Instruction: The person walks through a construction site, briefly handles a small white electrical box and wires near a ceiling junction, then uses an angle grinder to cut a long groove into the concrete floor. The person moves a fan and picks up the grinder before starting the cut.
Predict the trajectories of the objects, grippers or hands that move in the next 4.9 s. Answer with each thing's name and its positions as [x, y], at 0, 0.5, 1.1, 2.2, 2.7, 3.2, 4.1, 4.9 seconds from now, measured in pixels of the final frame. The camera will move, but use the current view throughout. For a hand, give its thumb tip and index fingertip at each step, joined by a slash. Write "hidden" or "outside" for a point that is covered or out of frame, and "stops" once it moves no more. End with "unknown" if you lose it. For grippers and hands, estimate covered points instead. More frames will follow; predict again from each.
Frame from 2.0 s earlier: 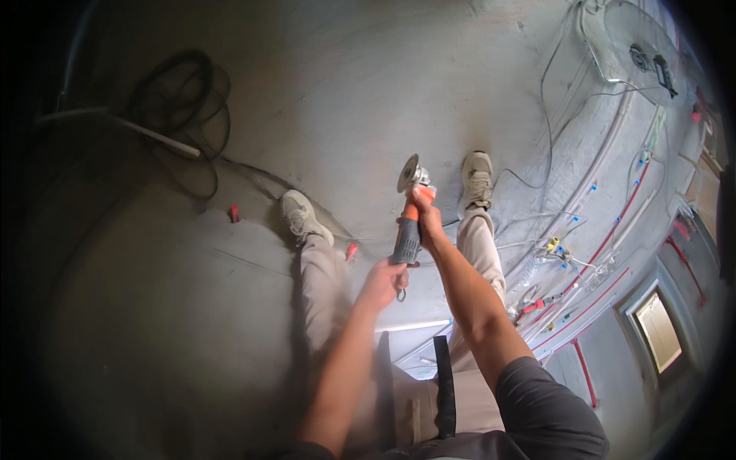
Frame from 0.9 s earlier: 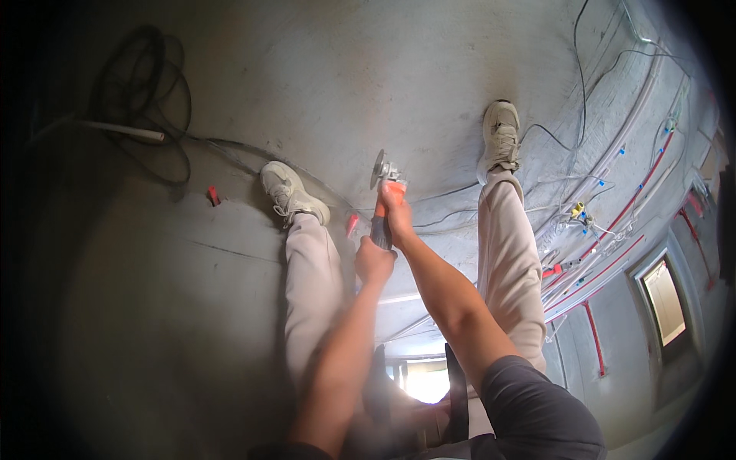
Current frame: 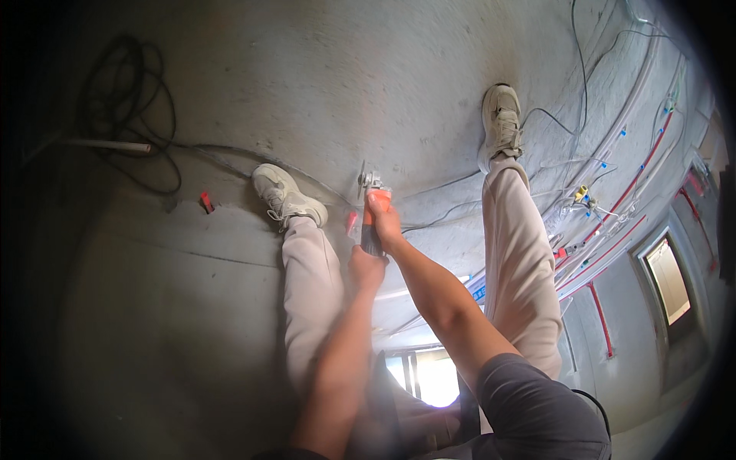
orange and black angle grinder: [373, 210] [372, 208] [370, 209] [370, 207] [375, 198] [374, 198] [379, 191] [385, 176]
left hand: [383, 260]/[367, 252] [383, 256]/[366, 248] [382, 256]/[365, 249] [380, 256]/[363, 249] [387, 249]/[367, 241] [384, 251]/[365, 242] [390, 244]/[373, 237] [402, 230]/[383, 224]
right hand: [372, 193]/[366, 201] [372, 190]/[367, 199] [372, 190]/[365, 199] [371, 189]/[366, 199] [374, 180]/[372, 192] [375, 182]/[370, 190] [378, 174]/[376, 185] [382, 156]/[384, 171]

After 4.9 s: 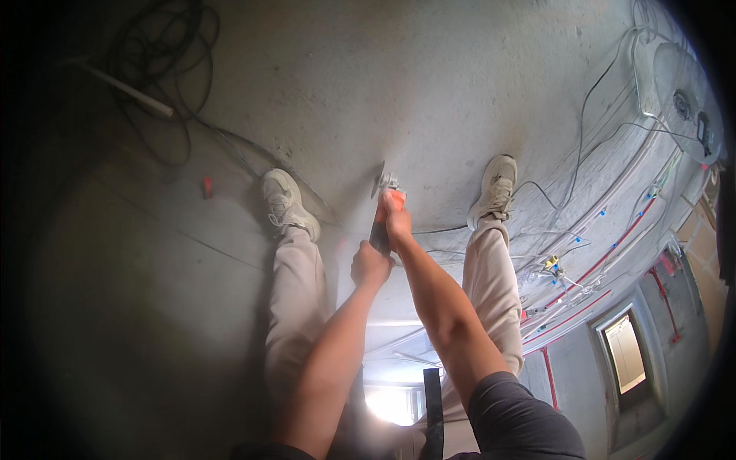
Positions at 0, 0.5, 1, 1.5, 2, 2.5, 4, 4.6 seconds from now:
orange and black angle grinder: [385, 210] [393, 194] [399, 183] [405, 171] [408, 163] [409, 163] [418, 126] [417, 111]
left hand: [390, 262]/[373, 253] [399, 248]/[382, 238] [406, 237]/[390, 229] [411, 228]/[395, 219] [417, 220]/[399, 211] [422, 214]/[404, 209] [444, 185]/[420, 181] [446, 170]/[422, 167]
right hand: [387, 193]/[383, 206] [395, 175]/[392, 186] [399, 164]/[401, 176] [403, 154]/[402, 164] [406, 143]/[410, 160] [405, 141]/[402, 151] [411, 107]/[418, 125] [409, 90]/[417, 111]

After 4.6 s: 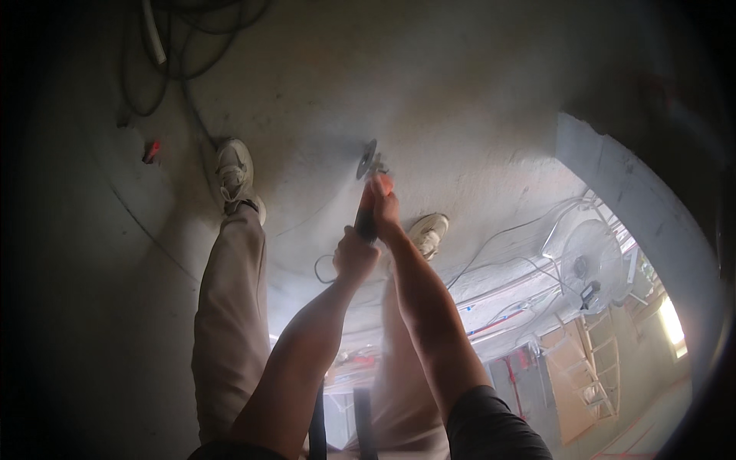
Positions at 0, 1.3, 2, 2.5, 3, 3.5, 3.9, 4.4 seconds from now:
orange and black angle grinder: [373, 194] [391, 182] [396, 172] [401, 155] [401, 147] [399, 126] [398, 118] [397, 106]
left hand: [371, 249]/[354, 237] [399, 238]/[382, 230] [402, 228]/[390, 221] [413, 214]/[397, 207] [417, 206]/[401, 200] [418, 188]/[403, 183] [425, 179]/[405, 173] [417, 168]/[403, 162]
right hand: [377, 176]/[370, 189] [393, 163]/[393, 178] [397, 151]/[400, 167] [400, 134]/[403, 152] [399, 127]/[399, 145] [397, 106]/[397, 128] [394, 97]/[397, 112] [396, 87]/[399, 104]

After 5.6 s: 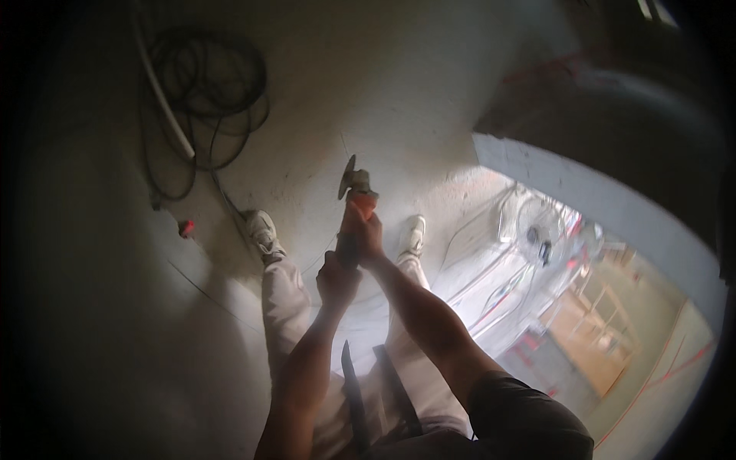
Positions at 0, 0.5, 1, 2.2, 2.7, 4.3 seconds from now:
orange and black angle grinder: [354, 216] [314, 227] [331, 201] [287, 142] [265, 126] [270, 134]
left hand: [355, 273]/[339, 260] [292, 289]/[281, 271] [285, 259]/[286, 230] [249, 151]/[259, 120] [238, 126]/[246, 105] [241, 134]/[250, 116]
right hand: [351, 204]/[348, 211] [319, 215]/[313, 217] [353, 192]/[336, 193] [303, 149]/[289, 140] [276, 132]/[265, 119] [282, 139]/[264, 128]

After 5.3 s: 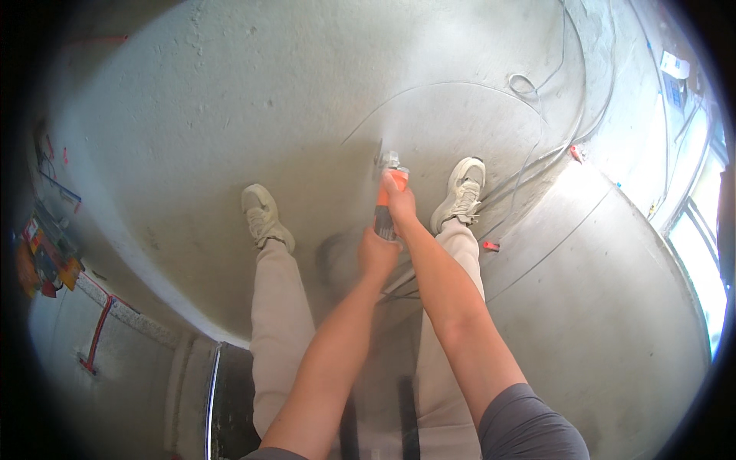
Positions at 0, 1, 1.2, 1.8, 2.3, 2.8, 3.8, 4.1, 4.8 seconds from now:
orange and black angle grinder: [389, 192] [398, 177] [399, 177] [399, 170] [405, 159] [408, 147] [412, 136] [412, 130] [412, 111]
left hand: [396, 243]/[379, 234] [414, 226]/[394, 219] [413, 225]/[393, 217] [416, 216]/[394, 212] [422, 208]/[399, 201] [427, 201]/[404, 194] [432, 187]/[410, 182] [435, 182]/[412, 177] [436, 166]/[414, 161]
right hand: [385, 176]/[388, 186] [393, 161]/[394, 170] [394, 157]/[397, 165] [394, 150]/[398, 164] [399, 140]/[406, 153] [401, 128]/[408, 144] [403, 118]/[411, 133] [403, 110]/[409, 127] [402, 90]/[408, 110]

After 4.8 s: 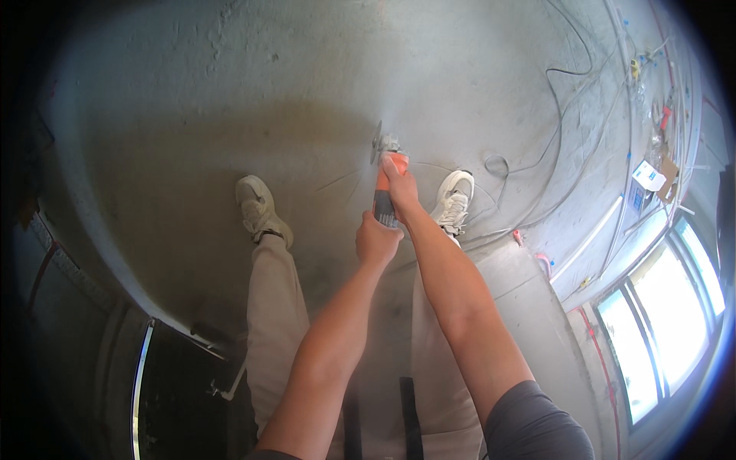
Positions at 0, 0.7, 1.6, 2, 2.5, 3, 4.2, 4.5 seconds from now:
orange and black angle grinder: [389, 178] [390, 169] [398, 147] [401, 133] [403, 122] [408, 107] [408, 76] [409, 69]
left hand: [394, 232]/[377, 222] [404, 224]/[380, 214] [416, 202]/[393, 192] [426, 185]/[398, 182] [429, 174]/[400, 170] [438, 158]/[408, 156] [441, 123]/[414, 120] [443, 114]/[417, 115]
right hand: [386, 159]/[385, 172] [390, 149]/[388, 160] [394, 125]/[395, 141] [395, 111]/[395, 126] [397, 101]/[399, 119] [401, 83]/[400, 100] [396, 58]/[406, 84] [396, 50]/[406, 77]

